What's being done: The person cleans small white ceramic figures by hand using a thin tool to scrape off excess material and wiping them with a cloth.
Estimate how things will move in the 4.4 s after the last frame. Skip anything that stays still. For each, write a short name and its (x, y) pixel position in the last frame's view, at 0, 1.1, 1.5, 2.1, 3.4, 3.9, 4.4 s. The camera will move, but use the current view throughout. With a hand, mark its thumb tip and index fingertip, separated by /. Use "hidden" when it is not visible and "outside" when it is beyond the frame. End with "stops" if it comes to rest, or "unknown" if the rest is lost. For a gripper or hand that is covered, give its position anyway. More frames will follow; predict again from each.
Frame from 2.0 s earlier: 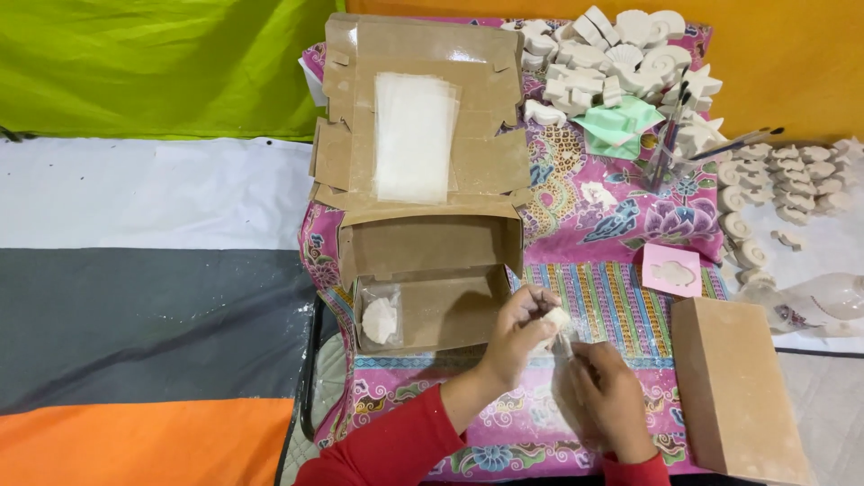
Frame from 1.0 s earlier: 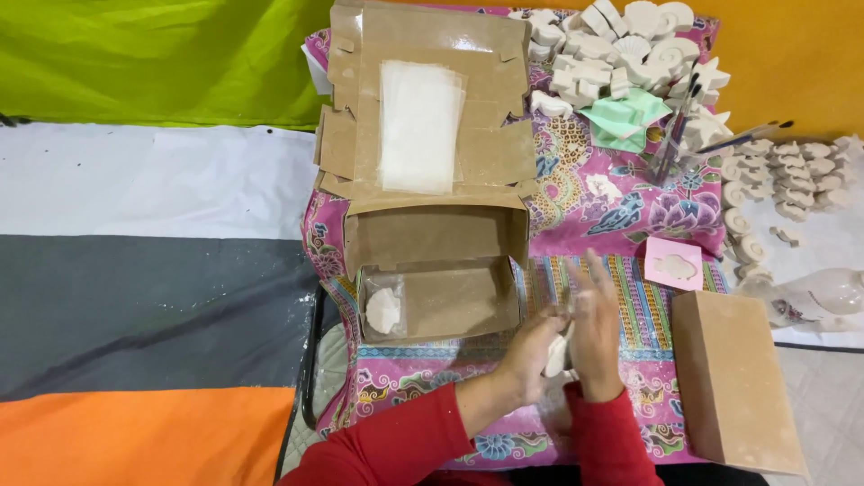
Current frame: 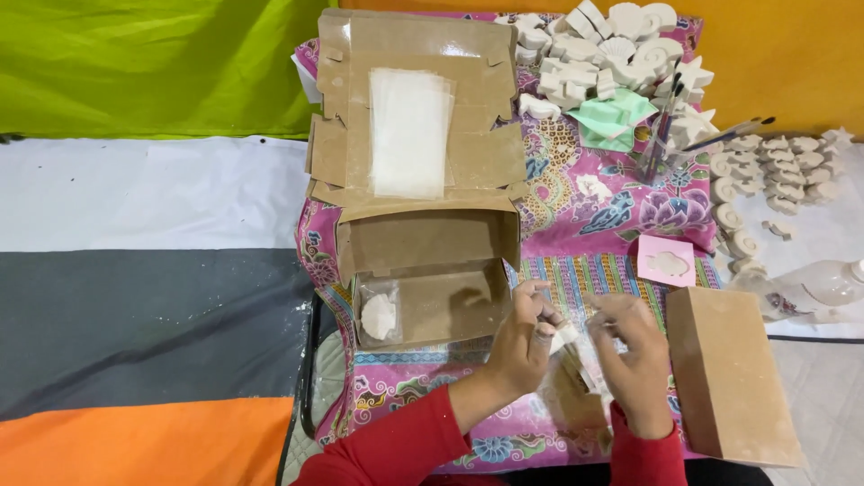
small white ceramic figure: (563, 336) (558, 336) (555, 332) (551, 317) (557, 331) (559, 347) (554, 342)
left hand: (548, 327)/(549, 290) (541, 319)/(544, 284) (540, 324)/(541, 299) (552, 308)/(565, 311) (551, 309)/(561, 308) (569, 316)/(574, 327) (561, 308)/(567, 320)
right hand: (598, 321)/(592, 296) (580, 318)/(566, 319) (558, 332)/(564, 321) (563, 317)/(551, 286) (557, 339)/(566, 317) (574, 358)/(573, 335) (573, 344)/(568, 325)

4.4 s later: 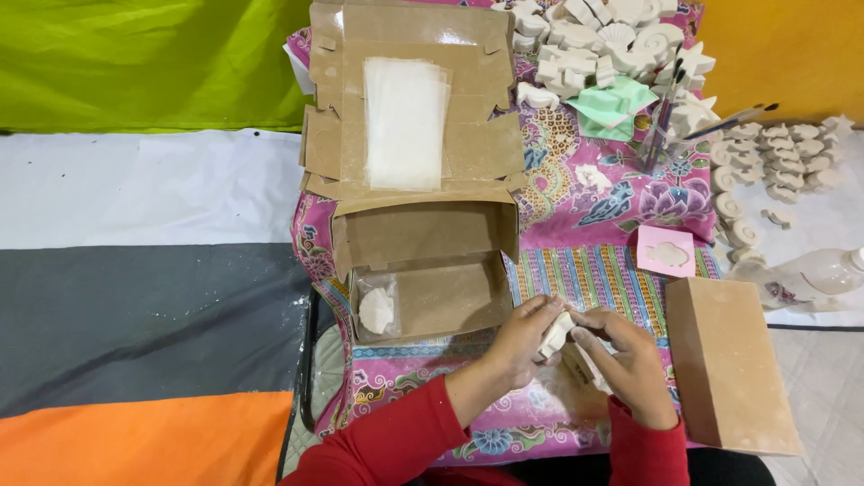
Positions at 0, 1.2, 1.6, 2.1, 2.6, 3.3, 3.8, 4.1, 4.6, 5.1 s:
small white ceramic figure: (556, 333) (545, 306) (549, 316) (550, 321) (557, 339) (548, 316) (561, 328) (551, 329) (544, 338) (549, 338)
left hand: (563, 300)/(569, 311) (528, 288)/(538, 288) (544, 310)/(548, 303) (541, 300)/(554, 304) (542, 302)/(572, 313) (537, 295)/(549, 309) (561, 298)/(571, 305) (551, 293)/(568, 314) (549, 296)/(554, 309) (544, 289)/(563, 306)
right hand: (575, 336)/(570, 317) (569, 361)/(572, 334) (560, 336)/(563, 328) (584, 322)/(576, 291) (606, 282)/(633, 246) (553, 332)/(544, 315) (553, 341)/(572, 346) (562, 338)/(579, 308) (578, 332)/(582, 291) (591, 298)/(586, 264)

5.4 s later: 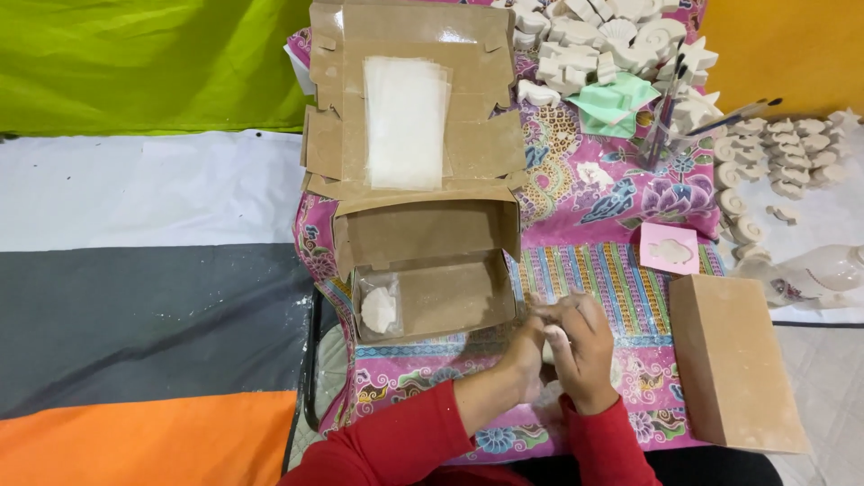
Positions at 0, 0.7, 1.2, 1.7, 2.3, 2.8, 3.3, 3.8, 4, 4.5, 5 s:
small white ceramic figure: (549, 348) (586, 321) (588, 324) (600, 322) (537, 289) (438, 263) (433, 259) (438, 260) (433, 252) (442, 218) (553, 290)
clear plastic bag: (406, 123) (406, 123) (406, 123) (406, 123) (406, 123) (406, 123) (408, 117) (410, 103) (409, 93) (510, 137) (581, 358)
left hand: (541, 303)/(576, 320) (588, 335)/(584, 337) (594, 339)/(581, 347) (586, 333)/(591, 320) (534, 303)/(535, 275) (442, 271)/(436, 253) (435, 266)/(431, 251) (441, 267)/(438, 249) (437, 262)/(437, 240) (448, 241)/(457, 212) (556, 316)/(570, 259)
right hand: (550, 326)/(539, 315) (615, 283)/(582, 304) (624, 283)/(586, 304) (616, 308)/(615, 294) (550, 194)/(545, 194) (413, 90)/(415, 67) (429, 56)/(432, 62) (437, 35)/(442, 49) (443, 17)/(446, 28) (540, 102)/(543, 100) (630, 266)/(629, 249)

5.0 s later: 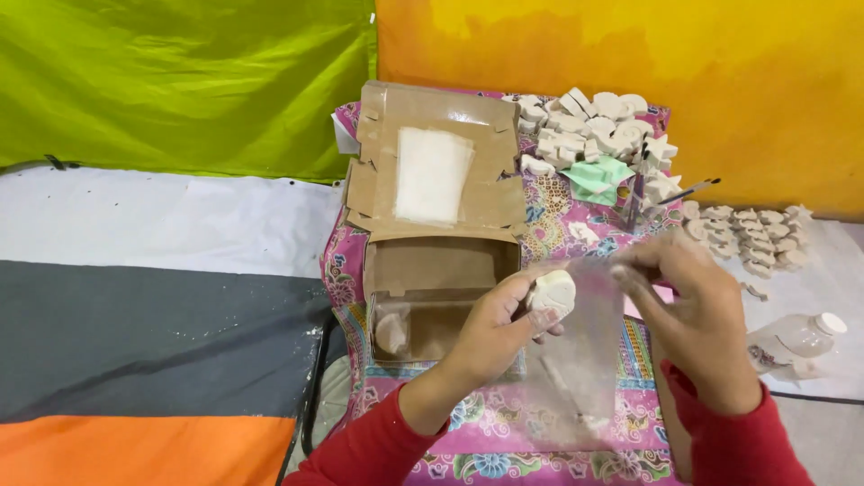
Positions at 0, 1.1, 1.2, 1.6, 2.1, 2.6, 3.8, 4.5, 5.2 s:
small white ceramic figure: (552, 296) (564, 389) (559, 391) (554, 392) (548, 388) (544, 376) (558, 336) hidden hidden
clear plastic bag: (574, 344) (555, 365) (552, 364) (547, 368) (535, 380) (528, 376) (553, 369) (571, 365) (583, 347)
left hand: (554, 314)/(566, 273) (535, 338)/(532, 320) (532, 341)/(525, 327) (542, 354)/(527, 328) (523, 341)/(561, 341) (533, 336)/(514, 343) (545, 335)/(567, 336) (572, 333)/(599, 323) (582, 323)/(610, 309)
right hand: (610, 275)/(610, 264) (572, 397)/(577, 384) (564, 400)/(570, 384) (557, 405)/(567, 386) (554, 401)/(561, 392) (547, 387)/(557, 384) (570, 350)/(570, 343) (584, 349)/(605, 361) (543, 386)/(549, 348)

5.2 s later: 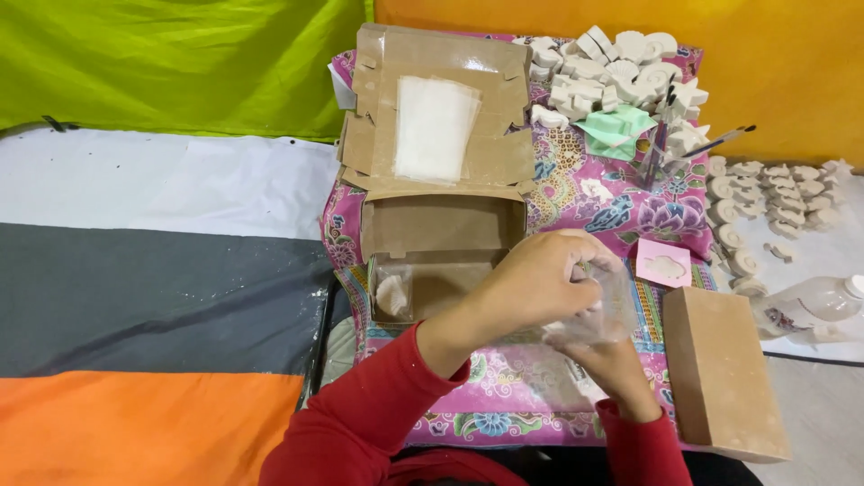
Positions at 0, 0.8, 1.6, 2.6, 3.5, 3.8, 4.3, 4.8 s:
small white ceramic figure: hidden (530, 331) (525, 334) (437, 87) (450, 121) (449, 122) stops
clear plastic bag: (587, 308) (574, 287) (574, 305) (447, 83) (448, 150) (449, 151) stops
left hand: (586, 283)/(619, 268) (531, 349)/(540, 314) (522, 353)/(527, 322) (434, 102)/(430, 82) (426, 164)/(436, 163) (426, 161)/(431, 158) (429, 155)/(433, 137) (429, 176)/(432, 158)
right hand: (545, 347)/(553, 309) (550, 334)/(563, 299) (587, 267)/(585, 227) (453, 97)/(451, 87) (474, 178)/(450, 162) (474, 163)/(470, 161) (465, 158)/(465, 140) (465, 177)/(467, 157)

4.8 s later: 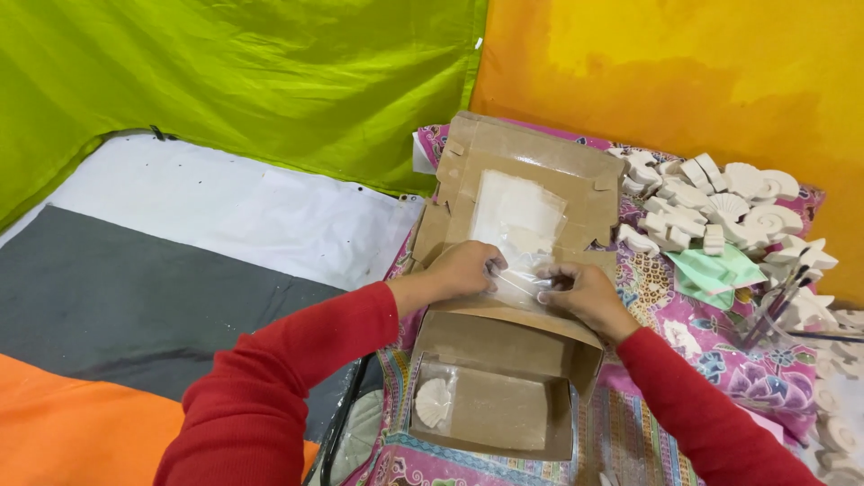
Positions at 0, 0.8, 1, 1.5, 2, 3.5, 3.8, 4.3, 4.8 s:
clear plastic bag: (521, 274) (520, 268) (520, 267) (522, 269) (521, 269) (522, 273) (522, 272) (522, 274) (531, 254)
left hand: (494, 290)/(500, 269) (501, 264)/(499, 261) (501, 255)/(499, 253) (498, 281)/(501, 271) (500, 262)/(495, 247) (501, 282)/(500, 245) (501, 279)/(500, 272) (496, 298)/(500, 277) (512, 240)/(510, 236)
right hand: (534, 302)/(538, 278) (540, 290)/(539, 274) (540, 291)/(538, 271) (539, 285)/(545, 272) (536, 283)/(542, 278) (546, 304)/(548, 294) (546, 302)/(541, 293) (539, 311)/(542, 290) (560, 260)/(557, 257)

